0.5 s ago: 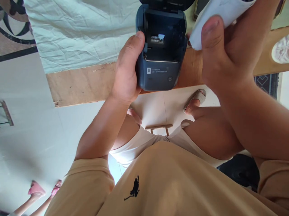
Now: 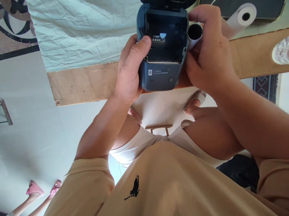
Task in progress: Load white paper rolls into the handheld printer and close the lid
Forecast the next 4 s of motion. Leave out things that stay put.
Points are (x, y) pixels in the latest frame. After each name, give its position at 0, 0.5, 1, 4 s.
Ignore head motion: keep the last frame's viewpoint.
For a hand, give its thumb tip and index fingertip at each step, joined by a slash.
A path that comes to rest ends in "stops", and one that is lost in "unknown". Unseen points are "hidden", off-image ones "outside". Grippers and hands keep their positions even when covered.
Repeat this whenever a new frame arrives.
dark blue handheld printer: (163, 48) (162, 49) (162, 49) (156, 54)
thick white paper roll with small core: (240, 20) (240, 20) (217, 37) (152, 49)
left hand: (147, 35)/(154, 46) (146, 34)/(152, 47) (147, 35)/(154, 48) (144, 36)/(147, 54)

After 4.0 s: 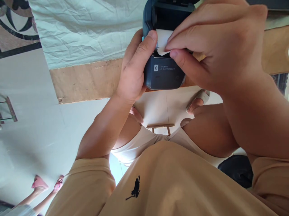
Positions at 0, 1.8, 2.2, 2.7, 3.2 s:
dark blue handheld printer: (165, 48) (166, 43) (171, 42) (172, 42) (172, 50)
thick white paper roll with small core: hidden (173, 69) hidden (182, 74) (174, 82)
left hand: (154, 27)/(155, 49) (119, 2)/outside (162, 42)/(164, 26) (138, 19)/outside (138, 28)/(189, 22)

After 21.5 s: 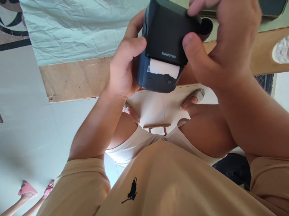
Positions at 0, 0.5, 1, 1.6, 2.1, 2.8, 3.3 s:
thick white paper roll with small core: (164, 68) (163, 72) (164, 70) (164, 66) (161, 61) (160, 61) (166, 44)
left hand: (148, 33)/(165, 13) (162, 26)/(162, 43) (162, 37)/(160, 42) (153, 25)/(161, 25) (133, 19)/(179, 19) (136, 22)/(149, 42) (147, 13)/(175, 31)

